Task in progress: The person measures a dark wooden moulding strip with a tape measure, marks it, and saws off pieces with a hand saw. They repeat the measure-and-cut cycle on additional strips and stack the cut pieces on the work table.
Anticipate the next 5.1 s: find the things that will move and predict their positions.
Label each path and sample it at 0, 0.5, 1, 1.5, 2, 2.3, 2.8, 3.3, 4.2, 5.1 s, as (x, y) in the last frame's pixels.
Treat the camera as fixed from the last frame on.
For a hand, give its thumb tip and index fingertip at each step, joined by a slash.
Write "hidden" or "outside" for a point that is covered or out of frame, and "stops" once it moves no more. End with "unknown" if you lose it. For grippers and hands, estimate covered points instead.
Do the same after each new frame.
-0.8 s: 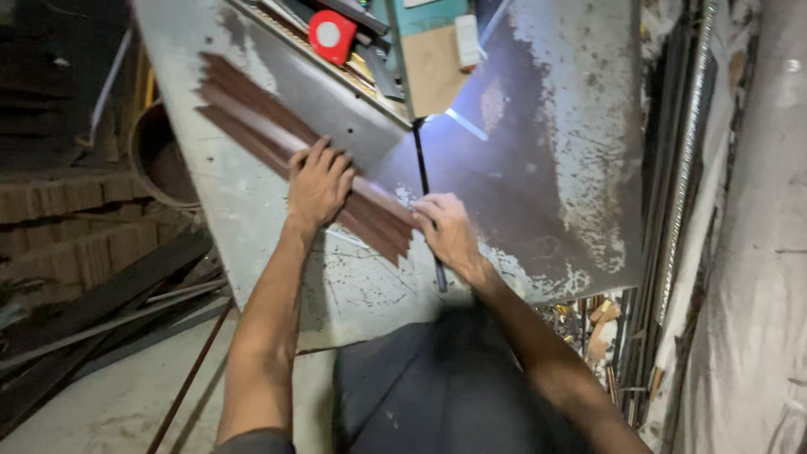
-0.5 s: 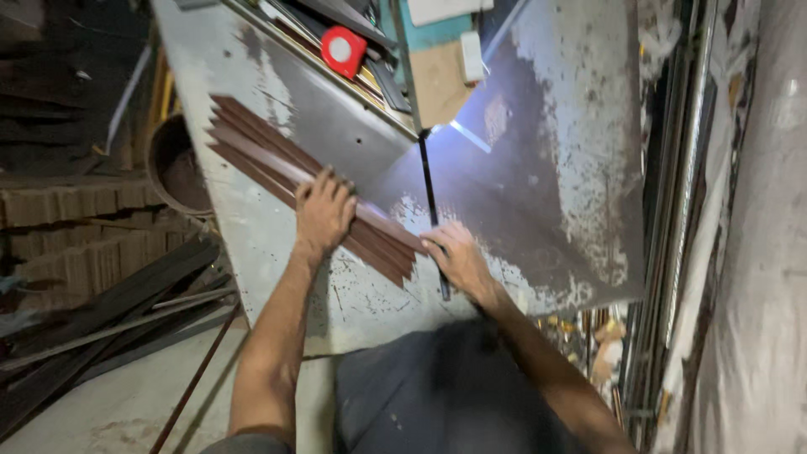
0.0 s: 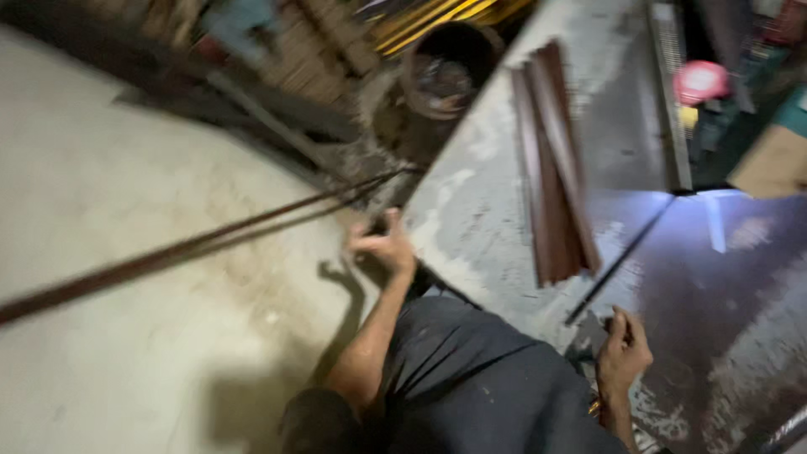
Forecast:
long dark wooden moulding strip: (158, 259) (201, 237) (327, 224) (440, 323) (706, 400) outside outside (787, 253) (690, 329) (665, 274)
left hand: (395, 208)/(352, 228) (237, 209)/(233, 196) (284, 159)/(272, 151) (389, 120)/(365, 105) (447, 177)/(434, 156) (516, 273)/(511, 266) (594, 304)/(587, 305) (527, 300)/(520, 314) (578, 151)/(570, 140) (601, 128)/(600, 53)
right hand: (620, 316)/(618, 307) (573, 324)/(571, 315) (530, 356)/(531, 341) (448, 355)/(464, 319) (749, 432)/(725, 397) outside outside (768, 247)/outside (624, 342)/(652, 348) (640, 366)/(664, 357)

